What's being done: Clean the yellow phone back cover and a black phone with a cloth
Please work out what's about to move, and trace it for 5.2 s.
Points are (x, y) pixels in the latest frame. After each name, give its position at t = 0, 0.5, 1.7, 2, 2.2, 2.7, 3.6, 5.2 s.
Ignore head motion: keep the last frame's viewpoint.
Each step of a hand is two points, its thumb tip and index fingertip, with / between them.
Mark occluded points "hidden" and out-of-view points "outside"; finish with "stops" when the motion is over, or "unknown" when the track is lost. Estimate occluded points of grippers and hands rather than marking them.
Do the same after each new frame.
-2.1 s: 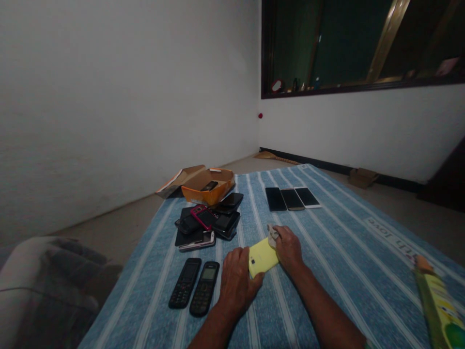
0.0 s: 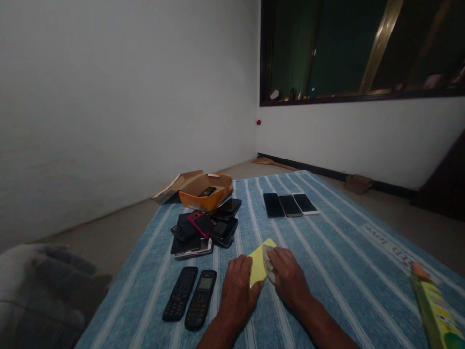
grey-white cloth: (270, 263) (276, 253) (285, 260) (267, 265) (262, 263) (262, 248) (267, 244) (257, 248)
right hand: (275, 267)/(264, 255) (275, 269)/(265, 249) (288, 275)/(273, 255) (269, 279)/(255, 266) (257, 275)/(246, 263) (257, 262)/(249, 252) (265, 252)/(255, 239) (254, 255)/(248, 260)

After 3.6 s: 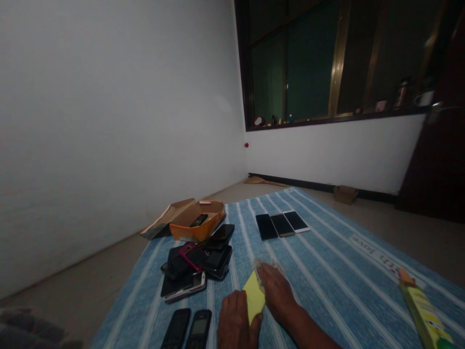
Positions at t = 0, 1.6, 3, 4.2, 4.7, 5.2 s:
yellow phone: (253, 295) (254, 299) (257, 293) (264, 293) (264, 293) (254, 295)
grey-white cloth: (266, 270) (256, 277) (273, 284) (261, 279) stops
left hand: (253, 312)/(248, 295) (258, 320)/(257, 298) (257, 311)/(249, 272) (256, 303)/(246, 274) (256, 302)/(245, 274) (255, 307)/(246, 274)
right hand: (264, 280)/(254, 266) (253, 285)/(247, 291) (269, 298)/(256, 284) (245, 296)/(235, 283) (246, 294)/(235, 280) (257, 295)/(247, 283)

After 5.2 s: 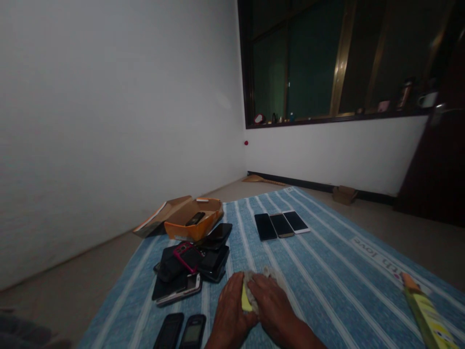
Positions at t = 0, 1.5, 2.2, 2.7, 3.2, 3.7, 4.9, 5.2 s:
yellow phone: (251, 298) (259, 294) stops
grey-white cloth: (262, 283) (284, 290) (274, 280) (282, 283) (282, 284) (283, 286) (258, 278) (261, 281)
right hand: (255, 299)/(244, 286) (283, 305)/(271, 280) (270, 291)/(259, 275) (277, 296)/(266, 274) (277, 300)/(266, 276) (279, 305)/(267, 281) (248, 291)/(235, 293) (251, 291)/(235, 287)

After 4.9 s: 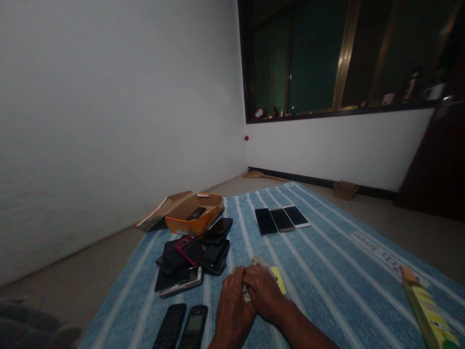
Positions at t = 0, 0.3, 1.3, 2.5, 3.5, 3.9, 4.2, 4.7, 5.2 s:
grey-white cloth: (258, 271) (261, 274) (283, 279) (276, 278) (274, 275) (262, 279) (258, 277) (256, 277) (254, 278)
left hand: (250, 296)/(245, 269) (253, 295)/(249, 270) (260, 301)/(251, 284) (257, 300)/(251, 277) (257, 299)/(252, 279) (242, 284)/(237, 268) (243, 278)/(236, 268) (238, 278)/(235, 271) (234, 278)/(231, 273)
right hand: (248, 283)/(235, 285) (251, 284)/(236, 280) (281, 292)/(268, 272) (274, 297)/(261, 278) (272, 297)/(258, 277) (254, 301)/(240, 282) (244, 302)/(232, 279) (241, 303)/(232, 277) (235, 305)/(226, 279)

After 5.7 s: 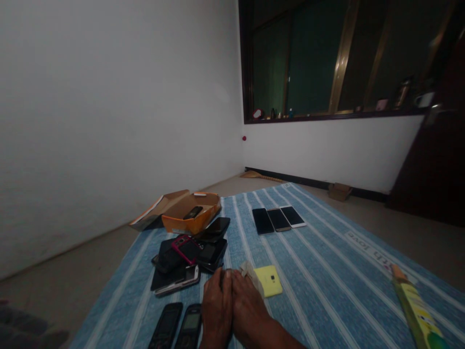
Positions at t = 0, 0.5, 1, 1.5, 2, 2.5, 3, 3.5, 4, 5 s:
grey-white cloth: (248, 274) (246, 280) (249, 283) (277, 282) (270, 285) (272, 289) (276, 286) (256, 282) (267, 282) (260, 282)
left hand: (229, 275)/(225, 270) (227, 275)/(224, 270) (228, 276)/(226, 270) (239, 285)/(236, 272) (241, 283)/(241, 274) (239, 285)/(240, 275) (239, 283)/(242, 276) (237, 278)/(240, 274) stops
right hand: (228, 300)/(221, 275) (227, 307)/(217, 286) (229, 314)/(220, 291) (276, 300)/(259, 282) (265, 309)/(249, 288) (270, 306)/(252, 291) (272, 299)/(261, 303) (240, 300)/(234, 312) (257, 295)/(253, 305) (248, 297)/(246, 308)

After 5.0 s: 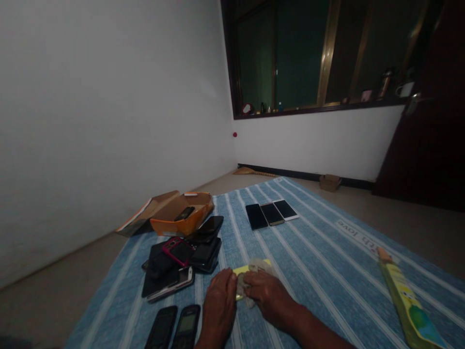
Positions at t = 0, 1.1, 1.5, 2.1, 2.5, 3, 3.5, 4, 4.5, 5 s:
grey-white cloth: (255, 277) (272, 264) (256, 270) (262, 273) (254, 275) (253, 276) (271, 269) (250, 272) (245, 269) (246, 268)
right hand: (243, 294)/(242, 304) (264, 272)/(255, 268) (249, 283)/(239, 272) (252, 288)/(241, 278) (245, 294)/(235, 280) (244, 294)/(233, 281) (266, 282)/(256, 266) (235, 295)/(228, 275) (229, 294)/(220, 277) (229, 298)/(221, 279)

